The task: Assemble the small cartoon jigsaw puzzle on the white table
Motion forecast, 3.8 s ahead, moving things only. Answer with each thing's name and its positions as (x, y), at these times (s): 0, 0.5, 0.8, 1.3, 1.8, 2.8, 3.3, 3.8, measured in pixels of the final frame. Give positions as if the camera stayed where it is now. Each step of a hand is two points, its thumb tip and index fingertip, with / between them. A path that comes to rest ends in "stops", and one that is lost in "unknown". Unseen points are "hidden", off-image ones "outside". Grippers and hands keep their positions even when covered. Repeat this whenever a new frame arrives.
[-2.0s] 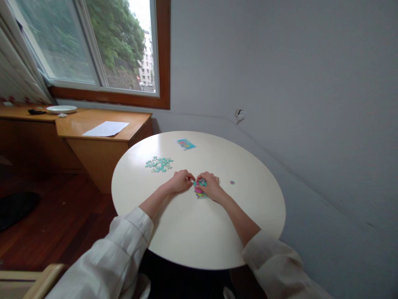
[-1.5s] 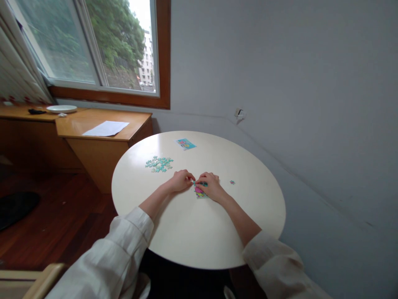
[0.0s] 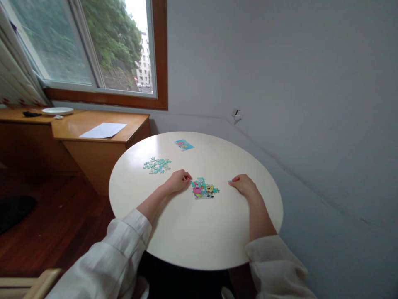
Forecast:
small blue-pink jigsaw piece: (229, 183) (229, 182) (228, 181) (221, 175) (206, 174) (204, 175) (201, 177) (198, 179)
left hand: (188, 180)/(191, 180) (188, 179)/(191, 181) (188, 179)/(191, 181) (188, 179)/(191, 181) (189, 176)/(191, 178) (189, 176)/(191, 177) (193, 177)/(195, 176) (194, 181)/(200, 177)
right hand: (229, 183)/(233, 183) (229, 183)/(232, 182) (226, 183)/(228, 181) (218, 178)/(221, 178) (204, 176)/(207, 176) (203, 174)/(206, 176) (200, 179)/(198, 178) (199, 181)/(198, 183)

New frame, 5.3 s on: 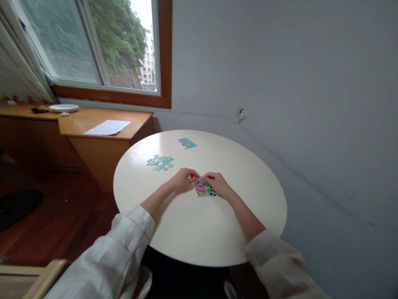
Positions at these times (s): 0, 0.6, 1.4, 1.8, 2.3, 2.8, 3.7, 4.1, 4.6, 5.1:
left hand: (197, 179)/(200, 180) (193, 176)/(194, 178) (190, 183)/(190, 184) stops
right hand: (201, 179)/(203, 182) (201, 178)/(201, 181) (200, 180)/(199, 182) (200, 181)/(198, 183) (200, 185)/(197, 185) stops

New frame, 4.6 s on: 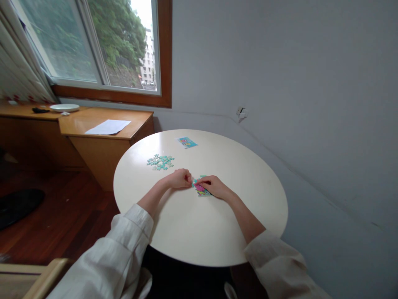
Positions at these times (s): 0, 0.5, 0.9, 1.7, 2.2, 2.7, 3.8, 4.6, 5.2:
bunch of loose turquoise jigsaw pieces: (161, 163) (161, 163) (161, 163) (161, 163) (161, 163) (161, 163) (160, 163) (173, 167) (176, 169)
left hand: (189, 185)/(188, 186) (190, 185)/(188, 186) (190, 181)/(190, 183) (188, 176)/(190, 178) (187, 174)/(189, 176) (186, 174)/(189, 176) (176, 167)/(166, 160) (185, 173)/(181, 166) (155, 164)/(159, 163)
right hand: (201, 184)/(195, 185) (202, 184)/(195, 186) (203, 184)/(196, 185) (215, 171)/(210, 171) (216, 171)/(213, 167) unknown

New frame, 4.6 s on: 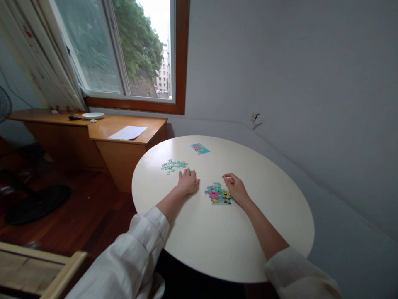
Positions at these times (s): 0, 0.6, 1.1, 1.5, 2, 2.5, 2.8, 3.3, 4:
left hand: (199, 179)/(194, 172) (170, 169)/(173, 168) (172, 171)/(174, 170) (174, 172)/(175, 170) (175, 172)/(174, 171) (175, 172)/(174, 170) (175, 172)/(175, 170) (176, 170)/(177, 170) (178, 173)/(178, 172)

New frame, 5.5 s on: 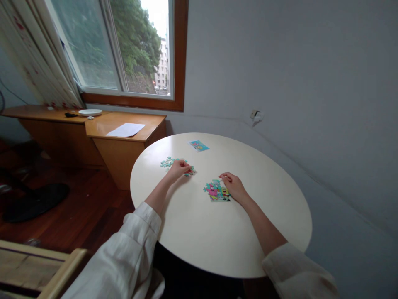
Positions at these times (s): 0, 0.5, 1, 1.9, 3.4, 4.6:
small turquoise jigsaw piece: (191, 169) (195, 170) (205, 177) (209, 182) (211, 184) (211, 185)
left hand: (193, 167)/(188, 169) (194, 169)/(195, 167) (202, 176)/(203, 176) (206, 180)/(207, 181) (208, 184)/(209, 185) (195, 170)/(196, 172)
right hand: (221, 177)/(219, 179) (221, 177)/(219, 179) (221, 178)/(218, 180) (218, 183)/(216, 185) (213, 184)/(212, 184) (220, 178)/(219, 179)

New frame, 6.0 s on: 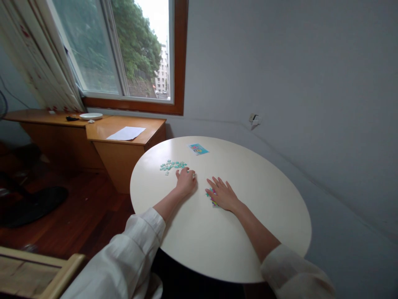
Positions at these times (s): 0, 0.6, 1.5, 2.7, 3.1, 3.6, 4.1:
left hand: (194, 179)/(195, 176) (192, 173)/(191, 170) (186, 170)/(189, 171) (186, 172)/(187, 171) stops

